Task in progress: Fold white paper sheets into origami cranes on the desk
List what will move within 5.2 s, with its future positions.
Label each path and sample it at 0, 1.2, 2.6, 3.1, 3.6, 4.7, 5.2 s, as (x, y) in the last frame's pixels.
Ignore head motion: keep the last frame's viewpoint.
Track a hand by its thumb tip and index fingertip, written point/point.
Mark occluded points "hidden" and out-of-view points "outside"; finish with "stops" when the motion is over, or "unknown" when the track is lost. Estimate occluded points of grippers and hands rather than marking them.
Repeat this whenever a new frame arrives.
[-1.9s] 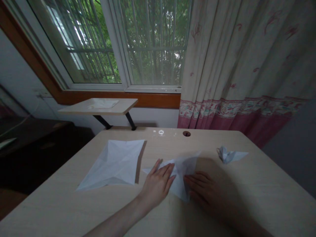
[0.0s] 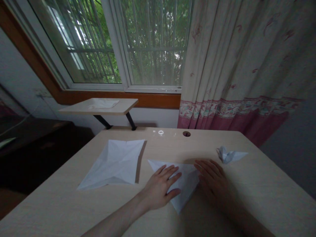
left hand: (178, 192)/(183, 176) (175, 192)/(184, 176) (177, 195)/(183, 173) (178, 195)/(182, 173) (181, 198)/(180, 171) (182, 212)/(186, 184) (182, 208)/(184, 189)
right hand: (201, 176)/(194, 165) (212, 169)/(203, 164) (191, 185)/(183, 170) (190, 189)/(185, 168) (190, 191)/(185, 168) (194, 201)/(188, 169) (194, 202)/(188, 169)

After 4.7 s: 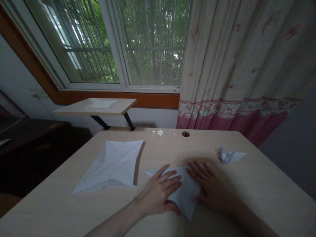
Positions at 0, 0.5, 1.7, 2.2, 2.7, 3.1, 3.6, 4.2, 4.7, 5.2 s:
white origami paper sheet: (184, 186) (185, 187) (182, 192) (185, 182) (184, 175) (183, 170) (181, 168) (180, 167) (182, 168) (183, 168)
left hand: (181, 215)/(185, 185) (181, 210)/(183, 191) (169, 179)/(173, 173) (170, 191)/(179, 188) (180, 213)/(190, 201) (180, 196)/(182, 186) (176, 183)/(176, 176) (182, 207)/(180, 184) (185, 215)/(177, 201) (176, 202)/(178, 202)
right hand: (193, 203)/(187, 170) (193, 204)/(187, 170) (204, 176)/(195, 170) (206, 171)/(198, 165) (206, 166)/(202, 163) (206, 168)/(199, 165) (205, 172)/(198, 170) (199, 181)/(188, 179) (194, 186)/(189, 188) (190, 192)/(188, 194)

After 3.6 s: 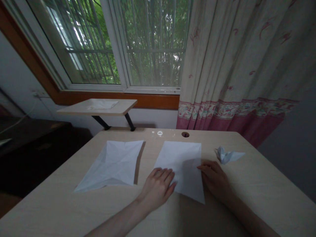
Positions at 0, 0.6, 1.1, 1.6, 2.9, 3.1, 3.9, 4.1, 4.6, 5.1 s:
left hand: (175, 182)/(176, 175) (181, 205)/(180, 183) (184, 213)/(177, 200) (175, 201)/(177, 201) (171, 189)/(174, 189) (174, 186)/(177, 188) (170, 186)/(181, 174) (170, 185)/(179, 173) (176, 189)/(180, 182) (179, 195)/(184, 183)
right hand: (204, 171)/(197, 169) (198, 180)/(188, 178) (194, 185)/(188, 187) (190, 191)/(187, 193) (201, 171)/(201, 170) (201, 169)/(203, 169) (200, 182)/(189, 180) (199, 185)/(188, 183) (195, 181)/(187, 174) (195, 182)/(185, 176)

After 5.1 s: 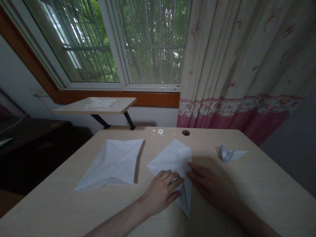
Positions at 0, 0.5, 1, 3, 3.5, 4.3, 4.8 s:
left hand: (180, 194)/(185, 182) (179, 195)/(186, 179) (180, 197)/(186, 182) (178, 193)/(185, 180) (177, 190)/(186, 184) (178, 201)/(185, 192) (183, 211)/(187, 194)
right hand: (196, 181)/(186, 175) (199, 179)/(188, 173) (198, 175)/(197, 178) (193, 210)/(197, 216) (195, 190)/(194, 196) (203, 178)/(190, 173) (199, 175)/(196, 177)

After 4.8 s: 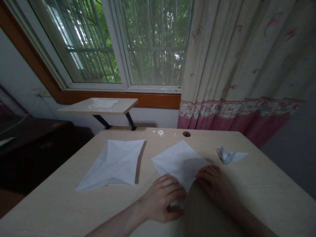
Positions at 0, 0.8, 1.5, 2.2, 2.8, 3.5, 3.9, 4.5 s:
white origami paper sheet: (180, 167) (179, 163) (179, 165) (177, 165) (177, 164) (179, 164) (184, 165) (190, 171)
left hand: (184, 212)/(188, 195) (174, 179)/(175, 181) (169, 184)/(172, 177) (177, 196)/(189, 187) (179, 191)/(188, 184) (182, 192)/(186, 182) (180, 188)/(184, 176) (181, 191)/(187, 183)
right hand: (200, 176)/(196, 179) (198, 176)/(197, 180) (197, 175)/(197, 179) (196, 177)/(197, 182) (197, 180)/(189, 171) (199, 181)/(189, 174) (197, 182)/(190, 178) (201, 182)/(195, 185)

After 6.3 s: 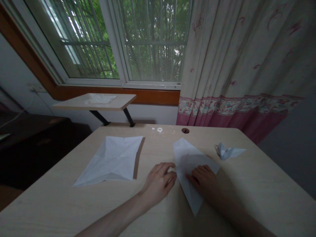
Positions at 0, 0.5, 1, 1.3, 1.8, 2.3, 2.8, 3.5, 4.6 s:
left hand: (174, 177)/(176, 177) (175, 174)/(173, 174) (176, 180)/(172, 178) (177, 186)/(172, 181) (179, 194)/(174, 173) (182, 204)/(176, 164) (188, 217)/(179, 167) (177, 187)/(175, 162) (168, 176)/(178, 165)
right hand: (191, 173)/(192, 180) (189, 175)/(191, 182) (189, 175)/(191, 182) (189, 175)/(191, 182) (190, 176)/(191, 182) (189, 175)/(191, 181) (189, 175)/(191, 181) (190, 176)/(191, 182) (191, 179)/(182, 174)

